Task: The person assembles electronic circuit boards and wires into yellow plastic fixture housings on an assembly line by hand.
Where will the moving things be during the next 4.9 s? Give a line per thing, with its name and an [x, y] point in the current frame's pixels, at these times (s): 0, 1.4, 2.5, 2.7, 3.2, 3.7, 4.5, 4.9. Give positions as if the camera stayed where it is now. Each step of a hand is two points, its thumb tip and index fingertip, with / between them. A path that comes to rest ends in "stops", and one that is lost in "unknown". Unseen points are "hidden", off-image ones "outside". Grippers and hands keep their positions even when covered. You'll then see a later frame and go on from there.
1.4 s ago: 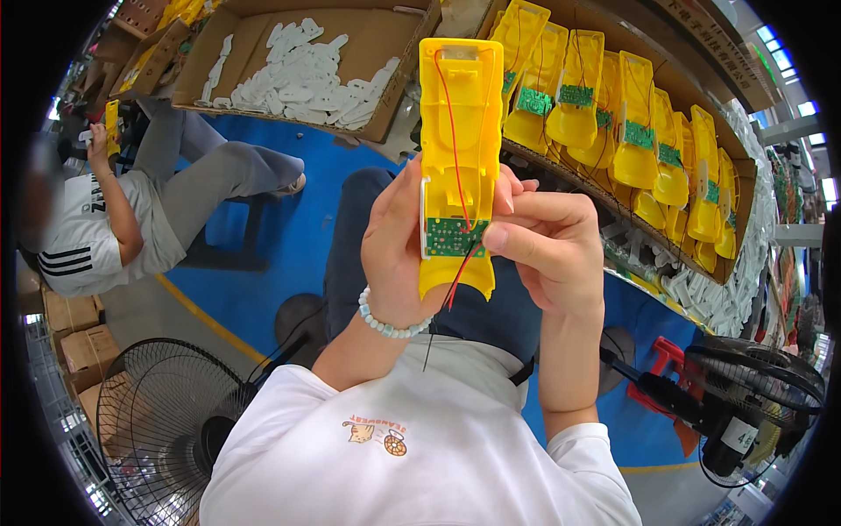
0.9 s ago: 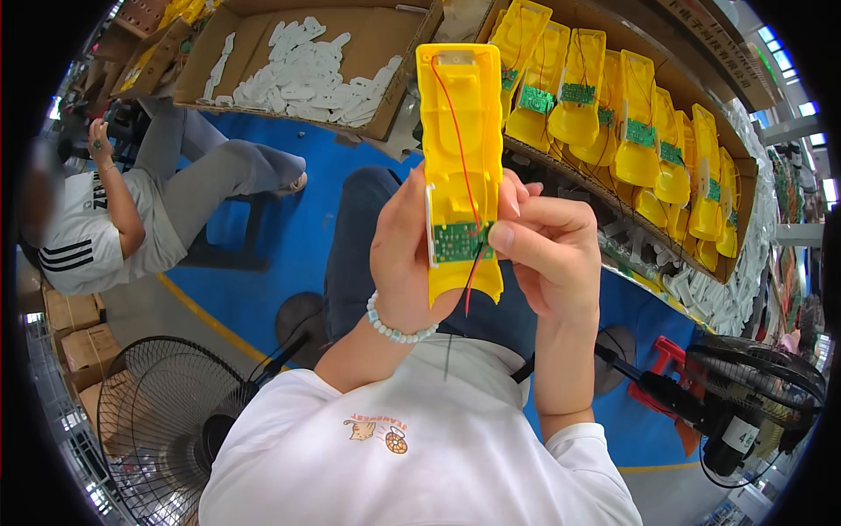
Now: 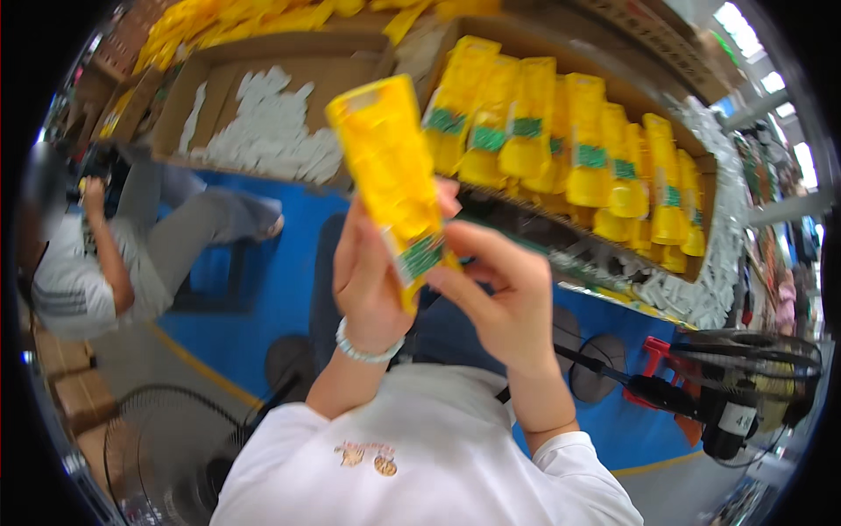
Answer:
yellow housing with fitted circuit board: [393, 181] hidden hidden hidden hidden hidden hidden [639, 167]
yellow plastic housing: hidden [402, 28] [286, 228] [313, 240] [286, 245] [258, 200] [290, 163] [301, 200]
small white plastic part: hidden hidden hidden hidden hidden [283, 30] [328, 19] hidden
left hand: [347, 220]/[405, 169] [423, 256]/[428, 240] [293, 235]/[318, 194] [303, 269]/[333, 209] [264, 262]/[303, 212] [219, 215]/[277, 160] [248, 170]/[312, 120] [265, 204]/[316, 173]
right hand: [434, 277]/[440, 234] [412, 3]/[406, 5] [325, 176]/[341, 164] [354, 12]/[359, 13] [369, 79]/[370, 75] [290, 6]/[289, 24] [324, 25]/[326, 3] outside

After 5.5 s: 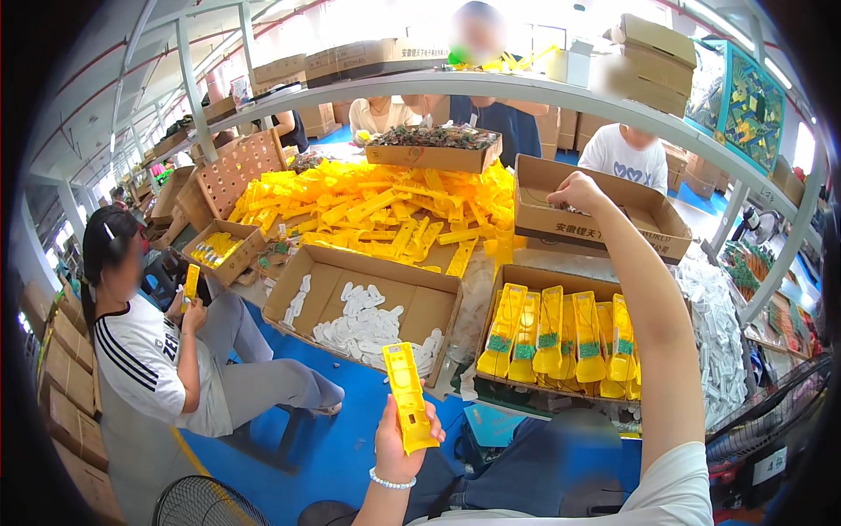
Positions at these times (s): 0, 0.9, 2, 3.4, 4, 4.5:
yellow plastic housing: [410, 396] [420, 405] [419, 407] [428, 409] [429, 393] [417, 300]
green circuit board with wires: hidden [580, 170] [602, 189] [622, 97] [609, 139] [526, 332]
green circuit board with wires: hidden hidden hidden [569, 194] [576, 205] [585, 218]
left hand: [384, 395]/[419, 383] [419, 412]/[431, 392] [419, 412]/[429, 395] [434, 418]/[438, 397] [455, 408]/[446, 375] [510, 341]/[460, 287]
right hand: [554, 205]/[558, 197] [585, 161]/[583, 151] [604, 187]/[605, 185] [625, 99]/[624, 86] [616, 145]/[609, 132] [542, 330]/[537, 319]

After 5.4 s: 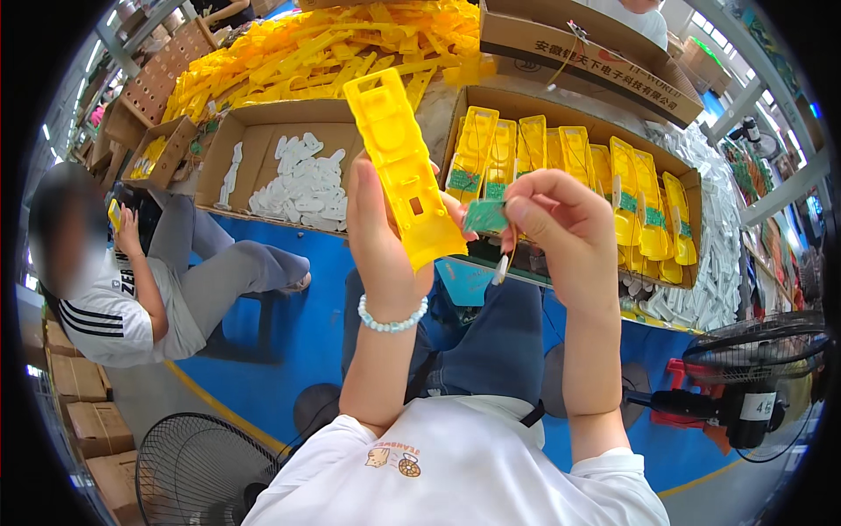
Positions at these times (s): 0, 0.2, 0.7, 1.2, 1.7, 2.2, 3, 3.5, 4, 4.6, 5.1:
yellow plastic housing: [402, 168] [417, 167] [436, 179] [429, 189] [444, 197] [441, 204] [446, 210] [417, 179] [411, 183] [479, 249] [475, 269]
green circuit board with wires: [485, 217] [458, 232] [455, 238] [445, 249] [454, 253] [449, 267] [449, 270] [423, 230] [427, 230] [466, 300] [458, 339]
left hand: [384, 168]/[408, 148] [373, 172]/[422, 155] [405, 219]/[415, 166] [418, 249]/[395, 177] [424, 254]/[413, 184] [411, 261]/[414, 191] [415, 264]/[420, 197] [388, 224]/[404, 153] [402, 206]/[392, 161] [455, 279]/[460, 234] [428, 293]/[476, 262]
right hand: [509, 204]/[504, 199] [481, 219]/[479, 217] [473, 224]/[472, 216] [462, 234]/[464, 226] [473, 242]/[474, 230] [469, 258]/[463, 230] [469, 257]/[463, 235] [472, 302]/[461, 255] [519, 240]/[533, 222] [516, 222]/[508, 180] [478, 203]/[478, 185]

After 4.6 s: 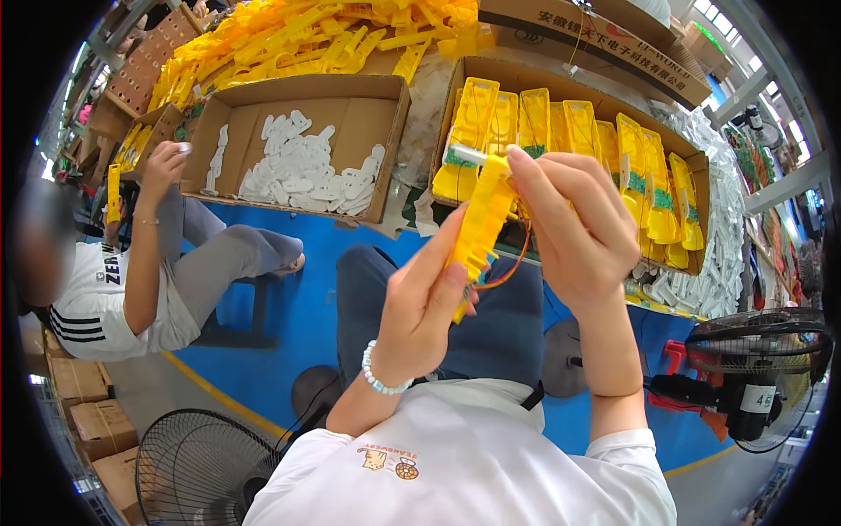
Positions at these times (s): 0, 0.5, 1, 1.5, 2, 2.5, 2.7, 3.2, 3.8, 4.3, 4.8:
yellow plastic housing: [482, 230] [478, 251] [460, 233] [301, 261] [266, 272] [252, 209] [296, 197] [371, 209] [401, 222] [404, 222] [396, 227]
green circuit board with wires: [468, 287] [460, 329] [449, 289] [321, 282] [283, 286] [291, 232] [334, 231] [399, 246] [423, 259] hidden hidden
white oval plastic cover: hidden hidden hidden [340, 176] [338, 188] [336, 204] [372, 212] [464, 206] [448, 257] [427, 258] [421, 258]
left hand: [456, 263]/[460, 214] [427, 280]/[479, 244] [429, 267]/[424, 239] [285, 278]/[297, 246] [254, 287]/[259, 256] [322, 220]/[270, 191] [364, 222]/[310, 184] [360, 217]/[381, 182] [378, 210]/[400, 175] [392, 219]/[391, 179] [379, 225]/[381, 185]
right hand: [523, 202]/[517, 154] [481, 180]/[481, 160] [479, 243]/[454, 216] [332, 186]/[325, 173] [353, 154]/[352, 154] [360, 224]/[358, 210] [391, 233]/[392, 214] [468, 216]/[469, 201] [461, 253]/[452, 220] [441, 253]/[439, 228] [425, 254]/[426, 234]

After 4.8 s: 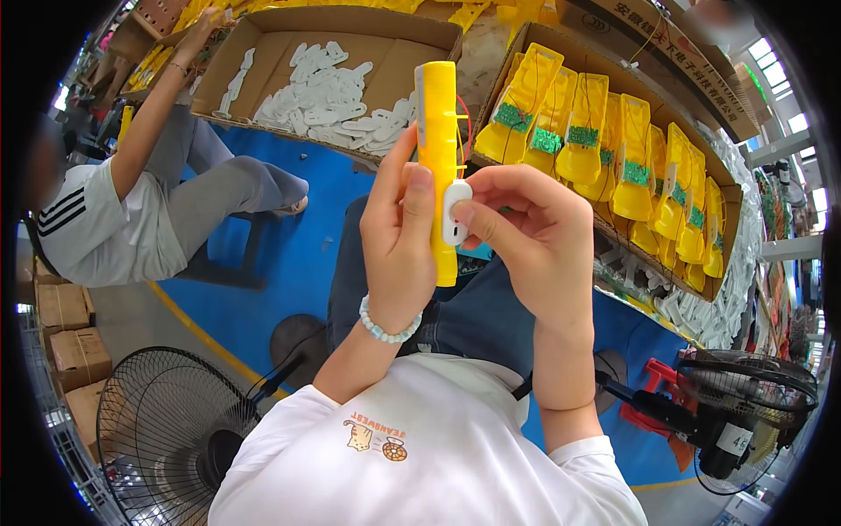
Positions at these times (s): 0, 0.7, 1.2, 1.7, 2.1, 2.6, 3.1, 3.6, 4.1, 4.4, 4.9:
yellow plastic housing: [440, 171] [439, 181] [426, 176] [437, 155] [490, 167] [576, 114] stops
green circuit board with wires: hidden hidden [436, 217] [462, 212] [513, 223] [564, 126] [559, 137] stops
white oval plastic cover: [456, 213] [457, 226] [411, 208] [434, 208] [487, 216] [552, 111] hidden hidden hidden hidden hidden
yellow plastic housing: hidden hidden hidden hidden hidden hidden hidden hidden outside outside [381, 38]
left hand: [416, 167]/[423, 126] [416, 187]/[421, 141] [389, 173]/[445, 154] [393, 170]/[446, 139] [451, 204]/[472, 160] [586, 314]/[613, 299] [575, 327]/[609, 288] [280, 153]/[337, 116] outside outside [384, 43]/[425, 24]
right hand: [462, 209]/[466, 188] [463, 217]/[472, 214] [479, 228]/[477, 200] [452, 261]/[501, 202] [497, 251]/[536, 218] [572, 169]/[588, 144] [506, 8]/outside [417, 8]/[400, 8] outside [412, 54]/[406, 48] [672, 23]/[665, 12]

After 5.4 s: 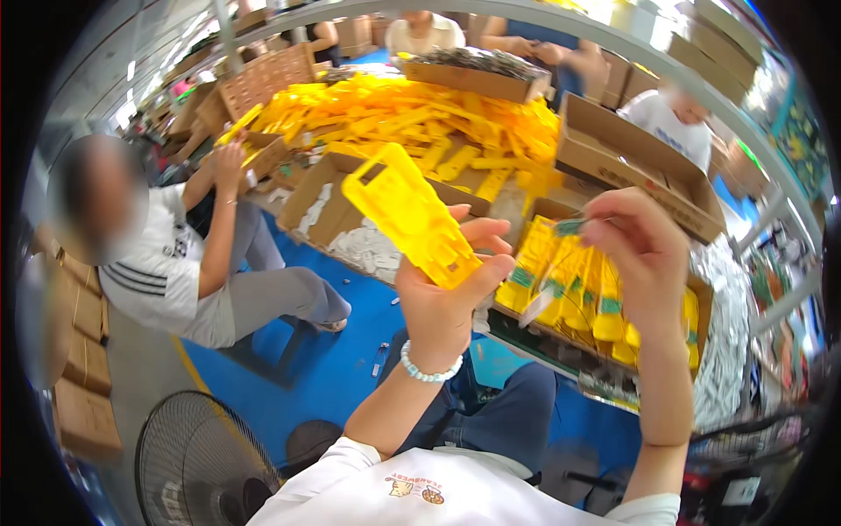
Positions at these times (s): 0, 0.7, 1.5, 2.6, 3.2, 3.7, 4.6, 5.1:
yellow plastic housing: [411, 217] [481, 252] [495, 261] [495, 271] [458, 255] [510, 312] [494, 326] [351, 315]
green circuit board with wires: [570, 227] [521, 309] [496, 311] [492, 316] [472, 284] [495, 355] [477, 362] [362, 332]
left hand: [509, 256]/[472, 209] [453, 256]/[480, 238] [473, 305]/[477, 255] [467, 302]/[482, 264] [456, 270]/[463, 236] [489, 324]/[509, 307] [469, 337]/[473, 321] [334, 320]/[351, 303]
right hand: [593, 230]/[590, 214] [538, 307]/[535, 298] [506, 311]/[513, 298] [508, 317]/[508, 290] [530, 311]/[539, 296] [552, 292]/[547, 255] [501, 323]/[494, 300] [400, 251]/[396, 240]

